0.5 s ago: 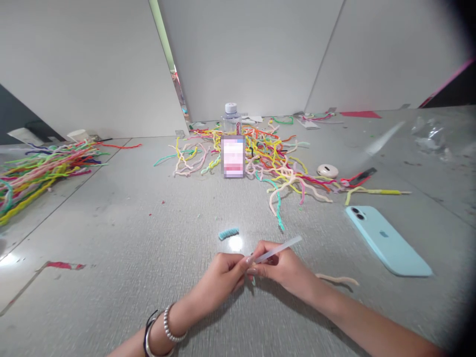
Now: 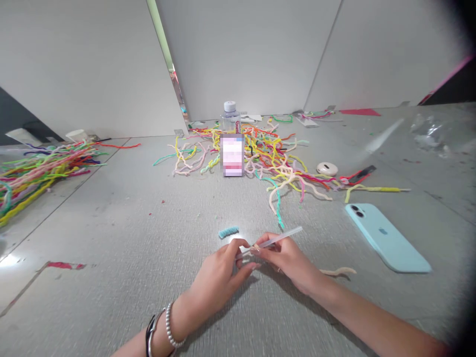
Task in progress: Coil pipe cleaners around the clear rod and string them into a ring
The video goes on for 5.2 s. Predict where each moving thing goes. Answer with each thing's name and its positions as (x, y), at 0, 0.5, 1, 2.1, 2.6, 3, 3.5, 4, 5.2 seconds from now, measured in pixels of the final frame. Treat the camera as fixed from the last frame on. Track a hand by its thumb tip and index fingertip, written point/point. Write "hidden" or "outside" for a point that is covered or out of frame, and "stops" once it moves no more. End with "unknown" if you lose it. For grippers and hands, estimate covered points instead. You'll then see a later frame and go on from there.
clear plastic rod: (272, 241) (272, 241) (270, 237) (272, 234) (272, 235) (275, 236) (274, 240) (276, 257) (237, 213)
cream pipe cleaner: (251, 249) (253, 249) (253, 246) (254, 248) (253, 247) (254, 251) (252, 255) (249, 264) (257, 227)
left hand: (253, 264)/(248, 252) (246, 257)/(251, 252) (243, 252)/(249, 246) (251, 249)/(255, 264) (250, 248)/(252, 261) (251, 252)/(250, 270) (250, 259)/(247, 275) (251, 263)/(237, 281) (223, 232)/(216, 246)
right hand: (250, 247)/(255, 251) (255, 245)/(257, 252) (256, 237)/(258, 252) (256, 240)/(254, 247) (255, 241)/(253, 248) (256, 248)/(256, 250) (255, 254)/(256, 254) (251, 267)/(247, 270) (261, 293)/(274, 317)

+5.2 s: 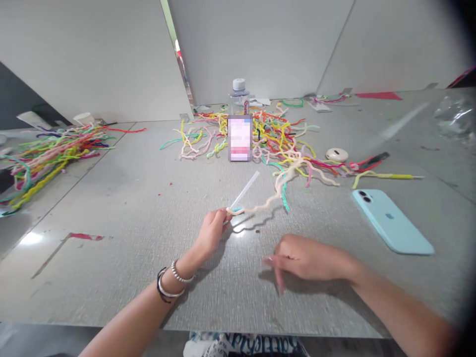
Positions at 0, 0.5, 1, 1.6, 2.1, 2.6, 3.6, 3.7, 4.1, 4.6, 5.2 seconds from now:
clear plastic rod: (242, 193) (263, 205) (256, 205) (261, 207) (260, 209) (261, 208) hidden hidden hidden (258, 203) (257, 196)
cream pipe cleaner: (262, 206) (270, 214) (271, 213) (271, 217) (270, 214) (271, 212) hidden hidden hidden (266, 206) (251, 204)
left hand: (229, 210)/(222, 223) (238, 219)/(234, 236) (235, 215)/(230, 230) (238, 218)/(235, 232) (236, 218)/(235, 229) (237, 218)/(236, 226) unknown
right hand: (265, 262)/(275, 284) (274, 224)/(275, 226) (264, 244)/(263, 241) outside/(255, 341) outside (301, 287)/(292, 285) unknown

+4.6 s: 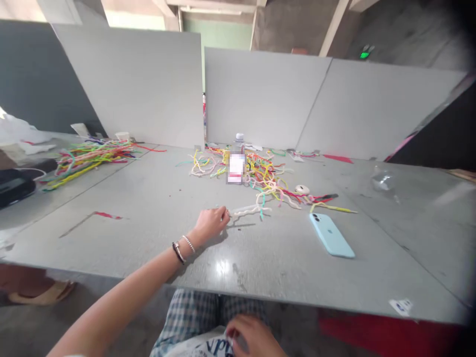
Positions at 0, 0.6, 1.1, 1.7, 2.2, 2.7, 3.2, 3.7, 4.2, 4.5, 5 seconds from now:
clear plastic rod: (243, 209) (243, 205) (247, 207) (252, 207) (256, 207) (252, 206) (247, 193) (244, 202) (248, 202) stops
cream pipe cleaner: (248, 212) (239, 210) (240, 211) (243, 210) (246, 209) (243, 210) (238, 204) (236, 212) stops
left hand: (226, 215)/(225, 220) (229, 207)/(229, 209) (236, 212)/(234, 217) (240, 215)/(240, 211) (238, 213)/(242, 209) (238, 210)/(240, 218) (238, 201)/(235, 213) (236, 210)/(239, 224) (235, 208)/(238, 218) (235, 209)/(237, 221) (238, 211)/(234, 222)
right hand: outside/(228, 347) (234, 207)/(235, 202) (238, 208)/(238, 209) (243, 209)/(243, 209) (246, 204)/(246, 206) (246, 207)/(245, 208) (240, 201)/(237, 205) (238, 206)/(236, 212) (239, 205)/(238, 208) stops

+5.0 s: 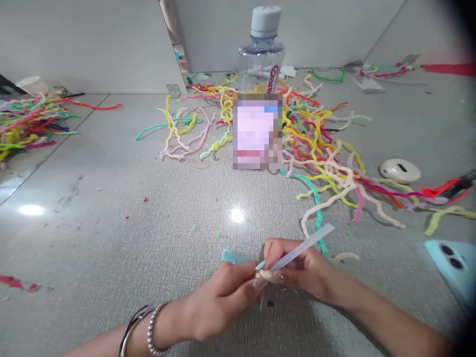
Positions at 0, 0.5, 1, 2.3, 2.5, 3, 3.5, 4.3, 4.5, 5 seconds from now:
clear plastic rod: (294, 254) (293, 247) (291, 247) (289, 242) (289, 240) (292, 246) (292, 243) (303, 253) (310, 257) (296, 248)
cream pipe cleaner: (264, 276) (266, 272) (264, 271) (266, 265) (267, 265) (266, 270) (264, 265) (270, 271) (272, 273) (266, 269)
left hand: (266, 279)/(258, 304) (260, 272)/(257, 301) (262, 271)/(256, 299) (262, 267)/(263, 291) (262, 266)/(261, 291) (267, 274)/(266, 295) (272, 282)/(270, 285) (264, 264)/(265, 295) (267, 270)/(259, 296) (263, 275)/(258, 298)
right hand: (270, 278)/(269, 275) (271, 271)/(268, 271) (269, 272)/(267, 270) (273, 263)/(271, 265) (273, 259)/(271, 261) (273, 272)/(270, 271) (272, 264)/(269, 264) (278, 272)/(275, 269) (279, 278)/(276, 273) (272, 271)/(273, 270)

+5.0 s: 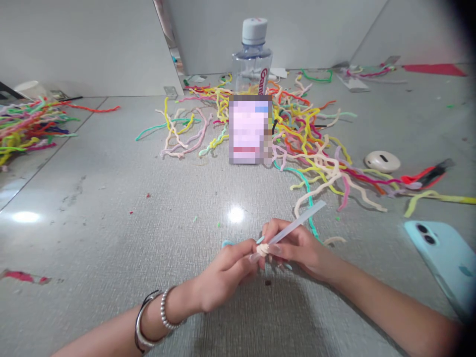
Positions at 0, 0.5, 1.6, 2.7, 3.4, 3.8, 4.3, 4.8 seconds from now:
left hand: (260, 254)/(256, 275) (263, 256)/(257, 278) (265, 255)/(256, 282) (264, 256)/(263, 275) (270, 264)/(259, 284) (264, 264)/(266, 284) (267, 265)/(260, 286) (267, 268)/(254, 283)
right hand: (267, 249)/(269, 250) (270, 248)/(268, 249) (267, 248)/(271, 250) (266, 247)/(266, 250) (267, 254)/(273, 259) stops

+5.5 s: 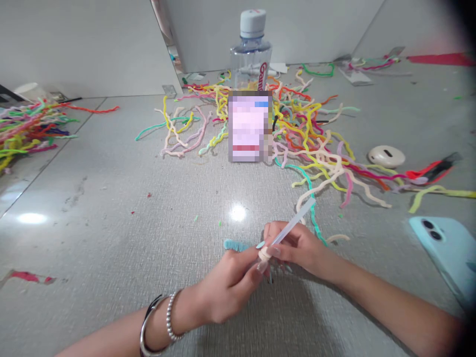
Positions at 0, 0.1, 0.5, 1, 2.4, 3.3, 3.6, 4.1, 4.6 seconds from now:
clear plastic rod: (284, 232) (286, 232) (285, 231) (284, 231) (285, 231) (285, 230) (291, 241) (284, 230) (288, 225)
left hand: (265, 262)/(261, 283) (258, 255)/(262, 282) (266, 263)/(260, 281) (261, 261)/(268, 283) (267, 266)/(259, 282) (267, 261)/(255, 284) (267, 260)/(241, 287) (269, 258)/(264, 258) (260, 244)/(255, 272)
right hand: (268, 250)/(272, 254) (268, 251)/(271, 255) (268, 250)/(270, 255) (268, 250)/(272, 256) (269, 250)/(271, 254) (269, 250)/(270, 255) (270, 262)/(274, 265) (271, 240)/(267, 242) (266, 247)/(266, 244)

